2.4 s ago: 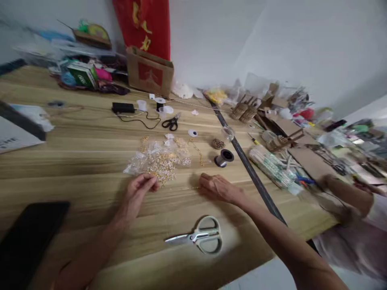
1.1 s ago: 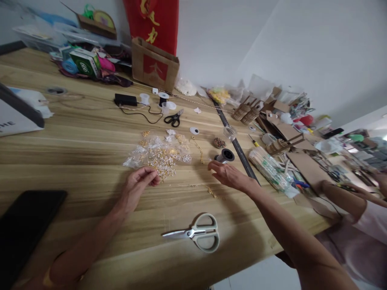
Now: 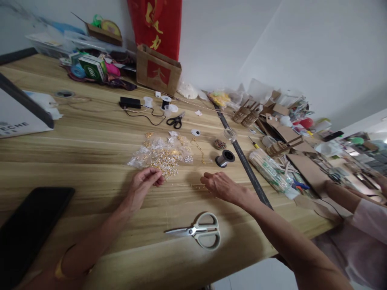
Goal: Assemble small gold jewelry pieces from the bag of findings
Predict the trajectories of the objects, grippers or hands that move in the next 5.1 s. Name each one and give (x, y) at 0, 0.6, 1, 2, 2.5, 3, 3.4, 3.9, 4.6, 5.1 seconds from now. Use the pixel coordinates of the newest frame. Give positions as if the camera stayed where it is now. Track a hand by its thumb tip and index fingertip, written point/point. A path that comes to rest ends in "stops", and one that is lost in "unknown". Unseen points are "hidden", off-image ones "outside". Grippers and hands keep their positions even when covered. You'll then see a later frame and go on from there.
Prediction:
clear thread strung with gold beads: (201, 188) (198, 191) (209, 191) (193, 184) (199, 187) (196, 186) (201, 188) (204, 190) (205, 191) (197, 186)
right hand: (209, 183)/(207, 186) (205, 188)/(206, 193) (211, 181)/(214, 185) (200, 184)/(198, 188) (205, 183)/(202, 182) (201, 182)/(200, 185) (203, 181)/(201, 181) (205, 179)/(204, 181) (218, 173)/(213, 171) (203, 183)/(203, 185)

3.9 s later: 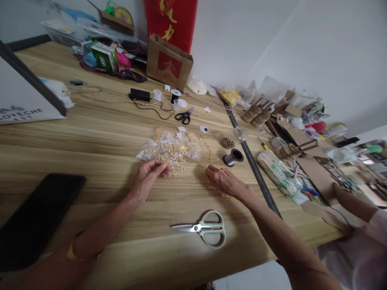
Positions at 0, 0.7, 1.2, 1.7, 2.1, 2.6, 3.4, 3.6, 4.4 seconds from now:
clear thread strung with gold beads: (210, 188) (211, 189) (204, 183) (197, 181) (201, 184) (199, 185) (190, 186) stops
left hand: (169, 165)/(167, 166) (169, 165)/(167, 166) (168, 165)/(167, 166) (168, 164)/(167, 165) (169, 166)/(169, 166) (170, 168)/(169, 170) (173, 173)/(172, 173) stops
right hand: (211, 177)/(210, 179) (224, 171)/(220, 170) (209, 180)/(209, 183) (201, 181)/(203, 184) (203, 180)/(205, 184) (203, 183)/(204, 185) (203, 186)/(201, 187) (208, 184)/(207, 188) (201, 189)/(201, 190)

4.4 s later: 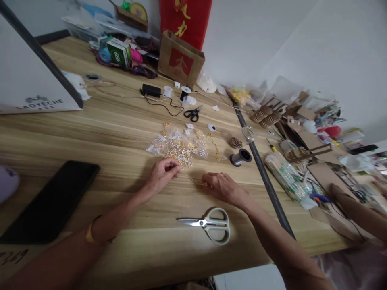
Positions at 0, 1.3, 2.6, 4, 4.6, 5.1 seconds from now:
right hand: (208, 186)/(207, 186) (209, 184)/(206, 186) (206, 184)/(206, 190) (199, 184)/(198, 186) (197, 179)/(198, 181) (199, 180)/(197, 184)

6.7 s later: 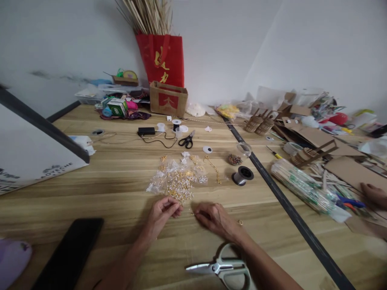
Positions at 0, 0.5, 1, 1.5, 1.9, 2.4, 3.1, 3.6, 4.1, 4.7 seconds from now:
left hand: (181, 204)/(179, 207) (183, 205)/(179, 208) (183, 207)/(180, 209) (184, 207)/(180, 209) (184, 207)/(180, 209) (184, 205)/(180, 209) (184, 215)/(188, 217) (184, 216)/(187, 221) (183, 217)/(184, 224) (179, 219)/(186, 217)

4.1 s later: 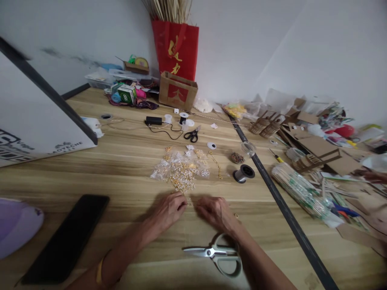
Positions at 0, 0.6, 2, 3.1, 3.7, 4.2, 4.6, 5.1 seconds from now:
clear thread strung with gold beads: (190, 204) (189, 205) (225, 212) (224, 212) (224, 211) (225, 212) stops
left hand: (184, 205)/(185, 211) (180, 206)/(186, 205) (183, 195)/(180, 195) (182, 197)/(180, 198) (183, 198)/(181, 202) (183, 197)/(180, 202) (184, 196)/(180, 200) (182, 182)/(184, 184)
right hand: (199, 207)/(199, 210) (198, 208)/(196, 209) (181, 206)/(181, 200) (181, 201)/(182, 205) (180, 203)/(182, 200) (180, 199)/(183, 202) (183, 199)/(184, 204) (184, 203)/(183, 208)

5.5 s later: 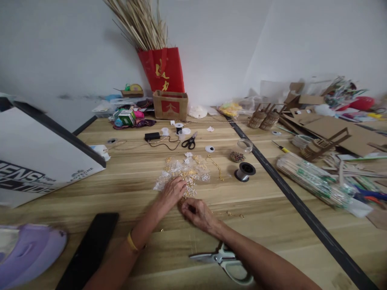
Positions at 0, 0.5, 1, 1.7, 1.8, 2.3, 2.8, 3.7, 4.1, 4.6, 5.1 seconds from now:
left hand: (185, 186)/(186, 189) (183, 191)/(186, 194) (181, 191)/(184, 194) (185, 190)/(187, 193) (184, 189)/(187, 192) (190, 188)/(191, 192) (182, 188)/(186, 190) (178, 195)/(180, 198) (177, 195)/(179, 198) stops

